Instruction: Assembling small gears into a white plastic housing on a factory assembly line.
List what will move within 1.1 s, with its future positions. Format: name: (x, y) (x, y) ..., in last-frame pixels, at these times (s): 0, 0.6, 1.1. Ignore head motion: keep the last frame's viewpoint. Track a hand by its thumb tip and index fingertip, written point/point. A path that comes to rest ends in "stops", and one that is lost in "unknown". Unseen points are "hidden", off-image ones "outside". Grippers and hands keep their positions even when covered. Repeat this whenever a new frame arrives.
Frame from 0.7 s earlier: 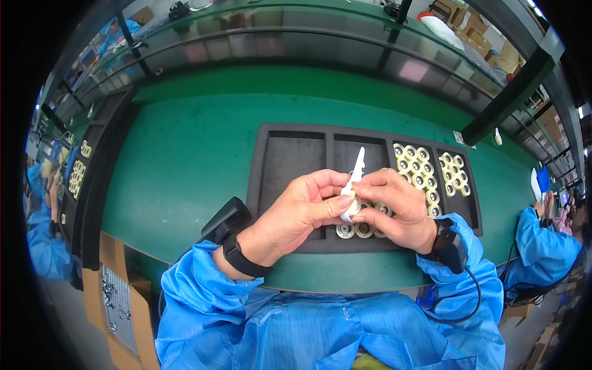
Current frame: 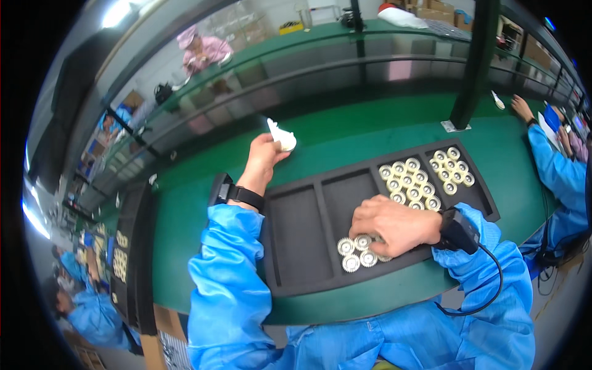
white plastic housing with gear: (283, 138) (353, 135) (353, 135)
left hand: (282, 142)/(282, 135) (316, 194)/(319, 186) (337, 211)/(333, 204)
right hand: (375, 245)/(358, 237) (346, 243)/(334, 234) (323, 221)/(333, 199)

